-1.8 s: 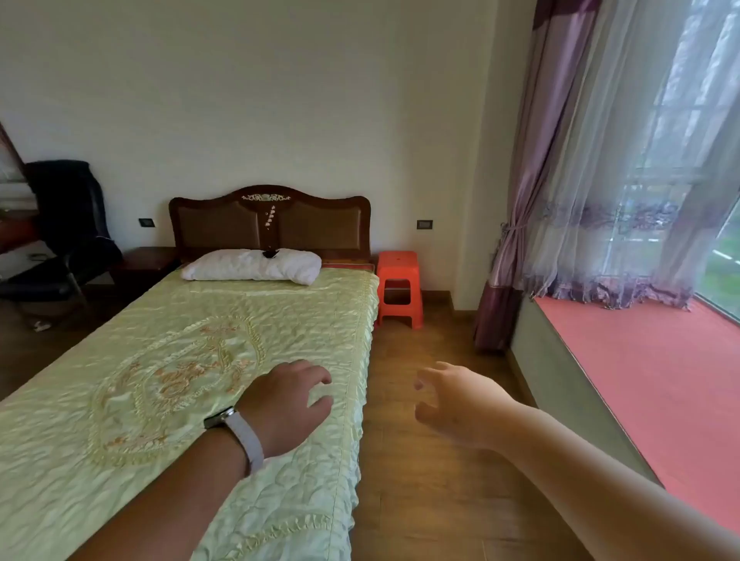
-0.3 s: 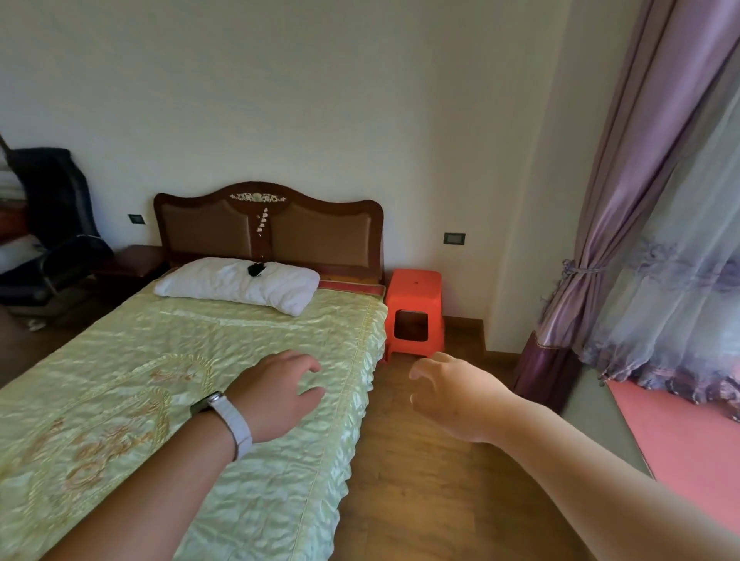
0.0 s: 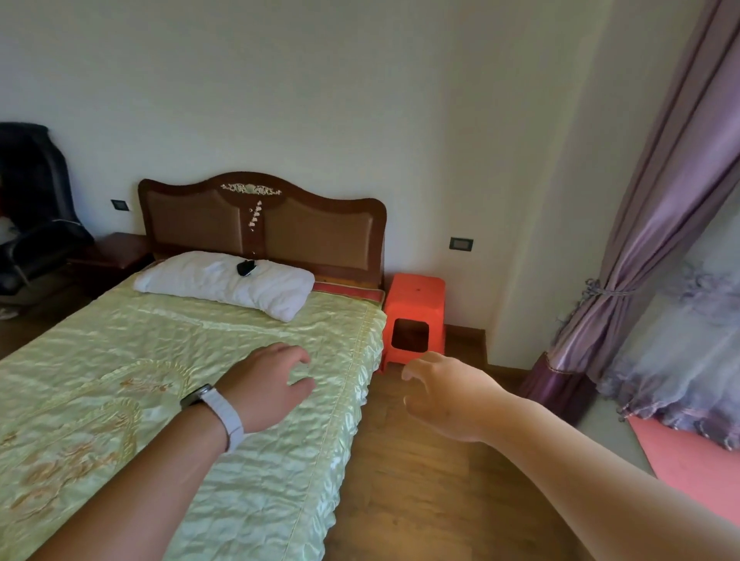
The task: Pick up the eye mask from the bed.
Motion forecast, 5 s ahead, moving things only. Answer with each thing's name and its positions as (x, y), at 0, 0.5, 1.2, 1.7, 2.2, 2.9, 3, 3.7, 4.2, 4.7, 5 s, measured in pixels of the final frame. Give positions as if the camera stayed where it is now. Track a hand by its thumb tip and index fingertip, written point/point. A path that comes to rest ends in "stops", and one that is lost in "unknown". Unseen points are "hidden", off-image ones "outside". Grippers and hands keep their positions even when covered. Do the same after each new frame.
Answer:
left hand: (315, 375)/(312, 355) (319, 280)/(317, 273) (366, 231)/(359, 228) (354, 222)/(346, 220) (307, 212)/(300, 211) (261, 213)/(252, 215) (257, 212)/(248, 214) (260, 225)/(254, 230) (253, 255)/(255, 255) (246, 274)/(247, 276) (248, 272)/(247, 273)
right hand: (401, 396)/(396, 370) (367, 279)/(366, 269) (397, 226)/(394, 224) (372, 212)/(367, 212) (329, 205)/(325, 206) (274, 206)/(267, 207) (271, 208)/(264, 209) (271, 217)/(266, 221) (260, 245)/(256, 247) (254, 261)/(252, 263) (255, 265)/(255, 267)

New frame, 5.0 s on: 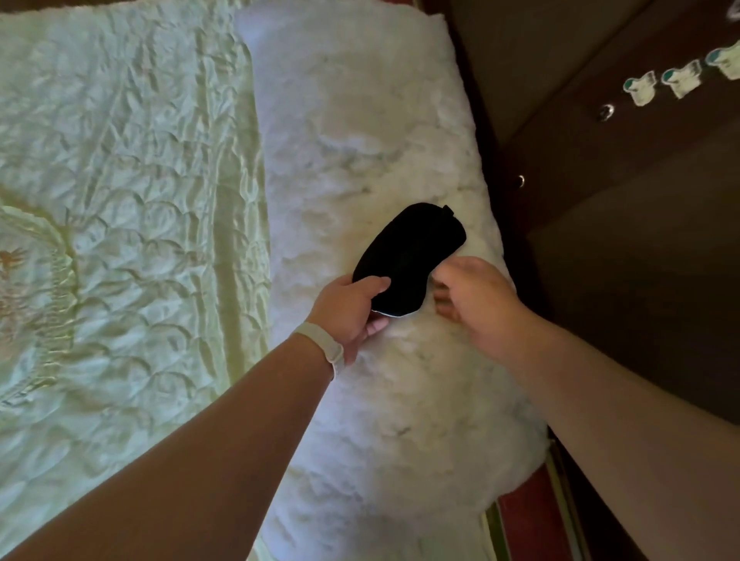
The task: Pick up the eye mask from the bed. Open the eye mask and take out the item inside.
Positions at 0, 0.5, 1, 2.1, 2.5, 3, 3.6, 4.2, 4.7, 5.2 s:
black and light blue eye mask: (407, 257) (414, 272) (439, 281) hidden hidden hidden hidden hidden hidden hidden
left hand: (385, 282)/(384, 274) (401, 282)/(414, 261) (352, 454)/(406, 349) unknown
right hand: (434, 275)/(427, 281) (447, 255)/(434, 260) (552, 166)/(537, 110) unknown

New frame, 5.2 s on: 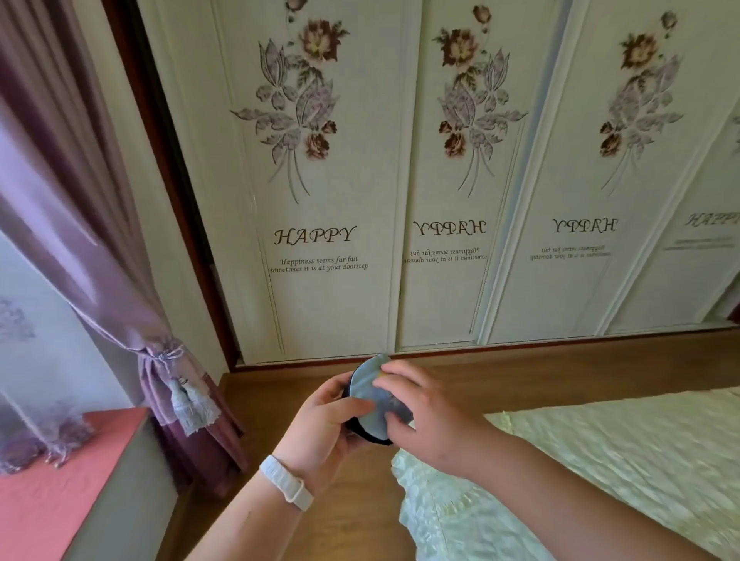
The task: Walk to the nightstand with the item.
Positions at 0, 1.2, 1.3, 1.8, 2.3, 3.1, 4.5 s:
black and light blue eye mask: (375, 399) (390, 231) (393, 228) (393, 213) (420, 205) (546, 209) (693, 204)
left hand: (376, 411)/(375, 380) (390, 232)/(394, 229) (392, 229)/(396, 227) (389, 215)/(397, 211) (417, 206)/(428, 201) (543, 206)/(554, 204) (690, 201)/(703, 203)
right hand: (389, 410)/(377, 382) (397, 238)/(392, 224) (399, 235)/(395, 221) (394, 221)/(393, 209) (419, 210)/(422, 200) (542, 217)/(549, 206) (686, 208)/(697, 200)

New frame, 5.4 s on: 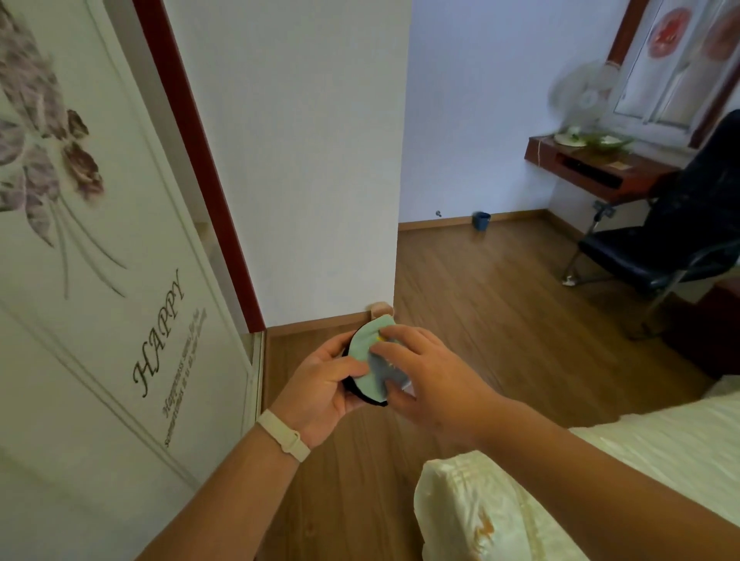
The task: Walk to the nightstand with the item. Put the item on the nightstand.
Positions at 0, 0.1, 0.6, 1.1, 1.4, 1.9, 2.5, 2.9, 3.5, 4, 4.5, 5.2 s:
black and light blue eye mask: (375, 361) (350, 328) (332, 261) (373, 211) (387, 196) (412, 178) (485, 186) (580, 188) (657, 196) (708, 182) outside outside
left hand: (367, 362)/(372, 334) (343, 328)/(351, 303) (328, 261)/(337, 248) (372, 208)/(377, 204) (385, 195)/(392, 190) (410, 177)/(419, 174) (482, 184)/(494, 185) (576, 184)/(588, 187) (655, 190)/(664, 198) (706, 178)/(717, 183) outside outside
right hand: (380, 388)/(370, 346) (355, 353)/(345, 314) (334, 274)/(330, 250) (375, 221)/(374, 206) (387, 205)/(386, 191) (409, 185)/(413, 174) (481, 191)/(487, 179) (574, 196)/(582, 182) (652, 201)/(662, 190) (704, 187)/(712, 176) outside outside

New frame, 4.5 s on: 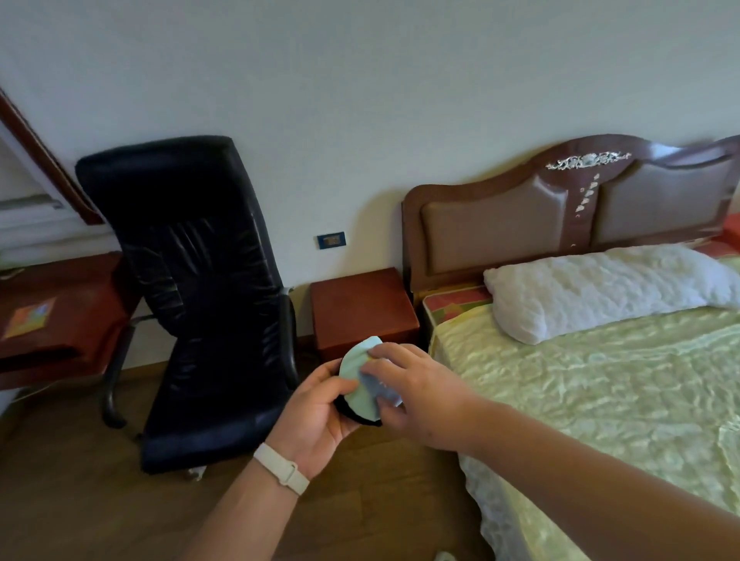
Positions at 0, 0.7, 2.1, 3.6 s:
black and light blue eye mask: (364, 382) (364, 257) (344, 196) (381, 271)
left hand: (354, 381)/(365, 361) (357, 257)/(363, 249) (341, 198)/(345, 194) (379, 271)/(382, 270)
right hand: (374, 403)/(359, 365) (369, 269)/(360, 248) (348, 199)/(343, 189) (384, 273)/(382, 267)

